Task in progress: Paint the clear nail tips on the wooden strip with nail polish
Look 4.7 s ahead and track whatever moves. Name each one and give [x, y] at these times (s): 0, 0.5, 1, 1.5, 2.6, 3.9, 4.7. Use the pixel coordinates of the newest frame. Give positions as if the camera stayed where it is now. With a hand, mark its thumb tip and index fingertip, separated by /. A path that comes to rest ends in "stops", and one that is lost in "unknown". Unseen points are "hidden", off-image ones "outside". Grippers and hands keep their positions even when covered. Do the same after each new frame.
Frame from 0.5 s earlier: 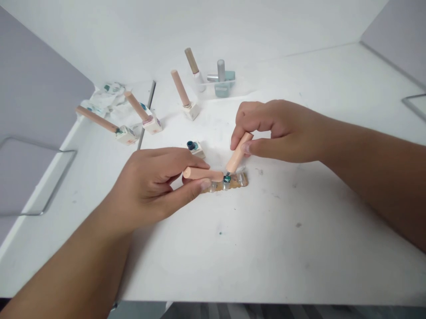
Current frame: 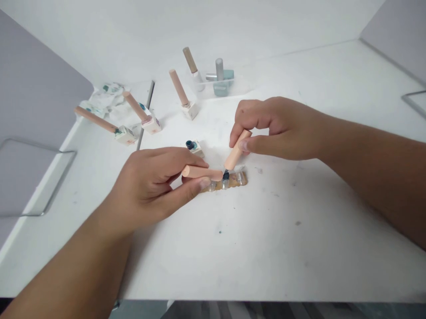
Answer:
peach-handled brush with dark teal polish: [203, 174] [202, 176] [202, 178] [203, 177] [204, 181] [223, 182] [219, 179]
peach-handled brush with grey-blue polish: [237, 152] [237, 155] [239, 157] [239, 158] [238, 160] [250, 153] [248, 151]
left hand: [209, 178]/[209, 176] [207, 181]/[208, 180] [208, 186]/[211, 181] [209, 185]/[209, 182] [208, 189]/[211, 187] [219, 187]/[231, 182] [219, 184]/[223, 179]
right hand: [242, 140]/[237, 151] [240, 146]/[238, 154] [239, 148]/[237, 155] [240, 150]/[238, 157] [240, 151]/[237, 158] [253, 139]/[249, 149] [252, 140]/[247, 148]

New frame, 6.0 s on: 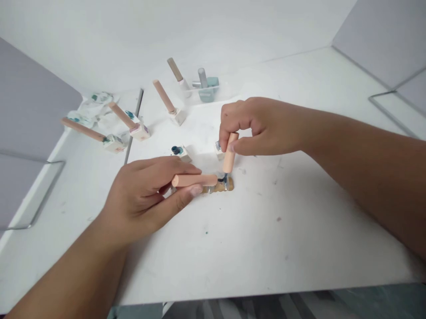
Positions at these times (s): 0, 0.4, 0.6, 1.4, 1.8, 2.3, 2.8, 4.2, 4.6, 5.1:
peach-handled brush with dark teal polish: [196, 180] [197, 179] [199, 179] [143, 142] [149, 141] [157, 142] [162, 142] [162, 141] [160, 140] [151, 136]
peach-handled brush with grey-blue polish: [230, 155] [232, 152] [231, 153] [234, 115] [233, 115] [230, 119] [224, 119] [222, 130] [222, 128] [227, 118]
left hand: [199, 186]/[200, 182] [199, 186]/[200, 183] [199, 185]/[202, 183] [142, 144]/[153, 145] [148, 142]/[157, 149] [158, 143]/[162, 150] [164, 143]/[163, 151] [162, 142]/[166, 148] [160, 136]/[169, 147] [150, 134]/[162, 146]
right hand: [232, 146]/[228, 151] [234, 144]/[230, 149] [235, 144]/[231, 150] [242, 112]/[234, 116] [239, 114]/[232, 117] [237, 116]/[234, 129] [225, 116]/[224, 131] [218, 127]/[225, 138] [219, 120]/[228, 134] [221, 108]/[231, 120]

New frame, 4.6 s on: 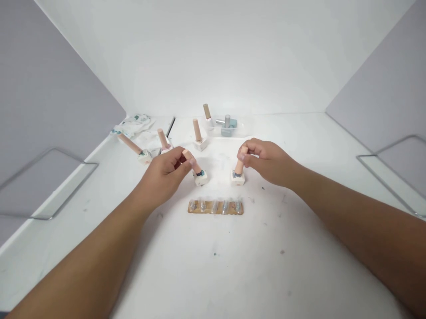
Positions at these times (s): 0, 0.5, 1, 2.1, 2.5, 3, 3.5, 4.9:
peach-handled brush with grey-blue polish: [241, 161] [245, 154] [240, 164] [238, 164] [232, 165] [216, 176] [208, 173] [208, 164]
left hand: [193, 160]/[195, 169] [187, 157]/[191, 167] [193, 166]/[193, 171] [180, 171]/[184, 151] [223, 186]/[223, 141] [217, 180]/[217, 179] [204, 165]/[207, 173] [210, 162]/[207, 160]
right hand: [240, 156]/[245, 166] [243, 147]/[248, 156] [239, 162]/[243, 170] [237, 183]/[240, 178] [235, 182]/[238, 175] [235, 182]/[233, 177] [236, 180]/[232, 175] [248, 171]/[239, 145]

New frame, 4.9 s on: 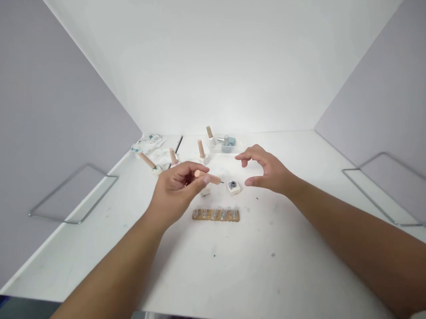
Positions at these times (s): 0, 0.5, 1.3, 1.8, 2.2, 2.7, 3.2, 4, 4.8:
peach-handled brush with dark teal polish: hidden hidden [200, 177] [194, 175] [189, 171] [192, 170] [208, 176] [211, 180] [216, 199]
peach-handled brush with grey-blue polish: [209, 177] [234, 174] [253, 160] [253, 161] [253, 161] [251, 162] [250, 163] [250, 165] [266, 185]
left hand: [210, 175]/[208, 174] [246, 181]/[238, 180] [199, 172]/[199, 179] [191, 166]/[192, 173] [186, 163]/[188, 169] [184, 163]/[190, 166] [202, 172]/[207, 172] [204, 179]/[207, 176] [207, 196]/[209, 201]
right hand: [241, 183]/[235, 161] [234, 180]/[243, 189] [247, 161]/[249, 167] [247, 163]/[248, 168] [248, 163]/[249, 166] [248, 162]/[251, 167] [247, 161]/[252, 170] [248, 163]/[252, 171] [259, 188]/[256, 186]

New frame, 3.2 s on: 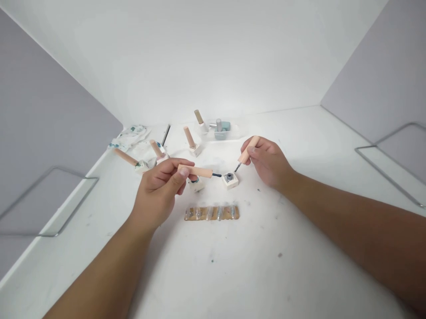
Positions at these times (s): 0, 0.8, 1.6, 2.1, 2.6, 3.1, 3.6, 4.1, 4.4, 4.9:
peach-handled brush with dark teal polish: [197, 171] [201, 175] [207, 200] [207, 202] [214, 201] stops
peach-handled brush with grey-blue polish: [248, 151] [249, 153] [267, 179] [258, 196] [250, 190] stops
left hand: [188, 167]/[195, 167] [192, 175]/[197, 171] [197, 196]/[200, 201] [198, 198]/[206, 203] [202, 202]/[208, 197] stops
right hand: [244, 149]/[251, 159] [245, 151]/[250, 160] [261, 184]/[257, 180] [257, 202]/[252, 195] [244, 187]/[246, 195] [239, 185]/[251, 197] stops

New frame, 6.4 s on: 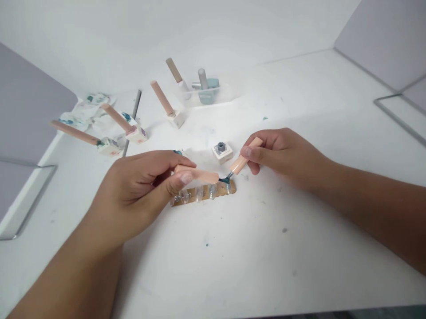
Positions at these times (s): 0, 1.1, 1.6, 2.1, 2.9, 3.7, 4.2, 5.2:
peach-handled brush with dark teal polish: [198, 175] [197, 172] [197, 175] [202, 177] [199, 177] [182, 169] [177, 169] [174, 168]
peach-handled brush with grey-blue polish: [246, 157] [245, 156] [245, 157] [245, 158] [245, 159] [250, 164] [252, 165] [255, 171]
left hand: [186, 175]/[194, 172] [184, 173]/[192, 169] [181, 176]/[188, 172] [186, 178]/[195, 175] [183, 176]/[193, 171] [166, 169]/[176, 164] [162, 169]/[172, 159] [158, 172]/[166, 156]
right hand: [236, 150]/[246, 166] [235, 150]/[252, 168] [233, 152]/[250, 169] [234, 152]/[251, 168] [238, 156]/[247, 168] [247, 165]/[243, 167] [254, 168]/[247, 169] [256, 171]/[251, 176]

